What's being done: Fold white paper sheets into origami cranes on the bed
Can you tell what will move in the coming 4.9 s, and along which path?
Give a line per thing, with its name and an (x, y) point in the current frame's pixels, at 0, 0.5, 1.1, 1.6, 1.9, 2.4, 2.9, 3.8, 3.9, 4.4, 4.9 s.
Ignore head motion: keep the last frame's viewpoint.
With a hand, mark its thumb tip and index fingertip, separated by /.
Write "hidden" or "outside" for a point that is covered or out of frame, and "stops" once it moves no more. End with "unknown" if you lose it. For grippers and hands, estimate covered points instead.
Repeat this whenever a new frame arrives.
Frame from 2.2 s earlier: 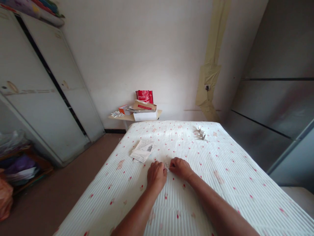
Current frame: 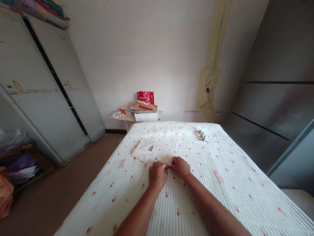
left hand: (166, 169)/(168, 168) (165, 169)/(168, 168) (165, 169)/(167, 168) (162, 170)/(164, 167) (161, 170)/(163, 166) (161, 169)/(163, 166) (161, 172)/(165, 165) (163, 169)/(166, 164) (163, 168)/(166, 162) (164, 166)/(165, 161) (164, 165)/(166, 160)
right hand: (173, 166)/(173, 166) (176, 166)/(173, 166) (176, 166)/(172, 165) (171, 167)/(168, 168) (169, 169)/(168, 167) (170, 165)/(169, 165) (176, 167)/(169, 164) (171, 166)/(169, 167) (170, 165)/(169, 167) (168, 164)/(170, 162) (169, 168)/(168, 158)

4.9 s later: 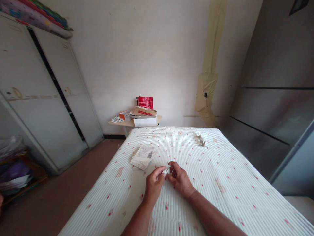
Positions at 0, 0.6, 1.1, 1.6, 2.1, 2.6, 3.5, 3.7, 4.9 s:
left hand: (164, 173)/(165, 167) (162, 173)/(165, 168) (164, 175)/(165, 169) (162, 178)/(164, 175) (163, 177)/(163, 173) (164, 178)/(165, 169) (166, 180)/(166, 168) (166, 180)/(165, 168) (163, 174)/(164, 168)
right hand: (169, 176)/(168, 166) (172, 176)/(167, 168) (169, 174)/(167, 170) (171, 171)/(169, 168) stops

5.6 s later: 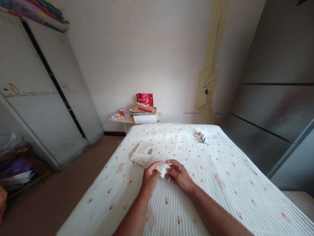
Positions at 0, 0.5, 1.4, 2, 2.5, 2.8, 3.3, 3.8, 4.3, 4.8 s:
folded white origami paper: (163, 169) (164, 170) (162, 173) (162, 174) (161, 172) (161, 173) (162, 174) stops
left hand: (161, 170)/(163, 163) (162, 173)/(165, 164) (162, 170)/(162, 166) (163, 170)/(164, 169) (165, 170)/(164, 171) (166, 170)/(165, 171) (164, 171)/(166, 172) (166, 176)/(167, 171) (167, 177)/(167, 175) (167, 178)/(167, 177)
right hand: (168, 169)/(166, 164) (170, 172)/(167, 167) (168, 167)/(165, 167) (168, 170)/(166, 169) (168, 169)/(166, 170) (167, 170)/(166, 171) (166, 171)/(167, 172) (166, 173)/(165, 173) (166, 175)/(165, 174) (165, 173)/(166, 175)

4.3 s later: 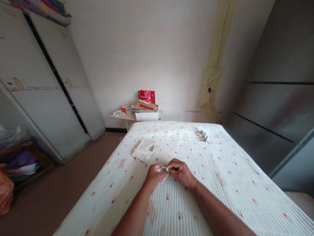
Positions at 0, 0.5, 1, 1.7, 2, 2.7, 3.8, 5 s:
left hand: (168, 173)/(168, 171) (168, 174)/(169, 173) (168, 176)/(169, 174) (167, 172)/(169, 169) (163, 164)/(167, 165) (165, 162)/(166, 166) (170, 167)/(169, 171) (167, 167)/(168, 164)
right hand: (167, 172)/(166, 171) (167, 169)/(167, 171) (168, 167)/(170, 169) (169, 168)/(169, 171) (170, 166)/(171, 170) (168, 164)/(171, 169) (169, 163)/(169, 166) (167, 167)/(167, 168)

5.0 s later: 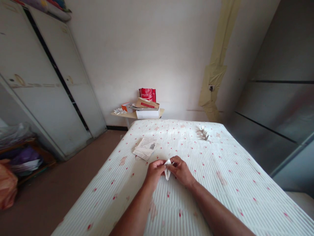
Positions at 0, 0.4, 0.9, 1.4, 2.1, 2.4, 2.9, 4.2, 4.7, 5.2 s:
left hand: (168, 165)/(169, 162) (169, 169)/(169, 160) (169, 173)/(169, 159) (170, 172)/(169, 158) (172, 172)/(167, 153) (171, 169)/(165, 155) (170, 168)/(163, 154) (170, 164)/(167, 156) (170, 168)/(168, 159) (171, 170)/(171, 167)
right hand: (168, 165)/(168, 166) (168, 163)/(170, 169) (169, 163)/(171, 169) (170, 164)/(174, 170) (169, 163)/(171, 166) (169, 163)/(171, 166) (168, 168)/(169, 163) (170, 161)/(173, 166) stops

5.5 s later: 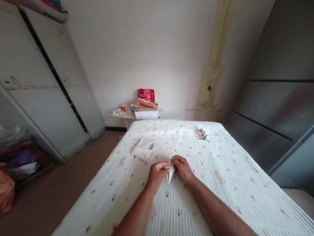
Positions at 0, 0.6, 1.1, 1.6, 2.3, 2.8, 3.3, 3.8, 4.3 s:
folded white origami paper: (171, 170) (172, 172) (170, 169) (170, 171) (171, 173) (171, 171) (172, 172) (171, 171) (167, 176)
left hand: (169, 170)/(171, 166) (170, 170)/(172, 166) (170, 170)/(169, 167) (171, 170)/(167, 161) (165, 178)/(172, 174) (168, 183)/(173, 178) (168, 182)/(173, 177) (168, 183)/(173, 177) (163, 190)/(168, 187)
right hand: (172, 160)/(173, 164) (172, 161)/(174, 165) (172, 158)/(172, 160) (168, 163)/(173, 166) (173, 166)/(172, 168) (174, 167)/(173, 167) (178, 170)/(176, 173) (175, 167)/(173, 167) (174, 171)/(169, 173)

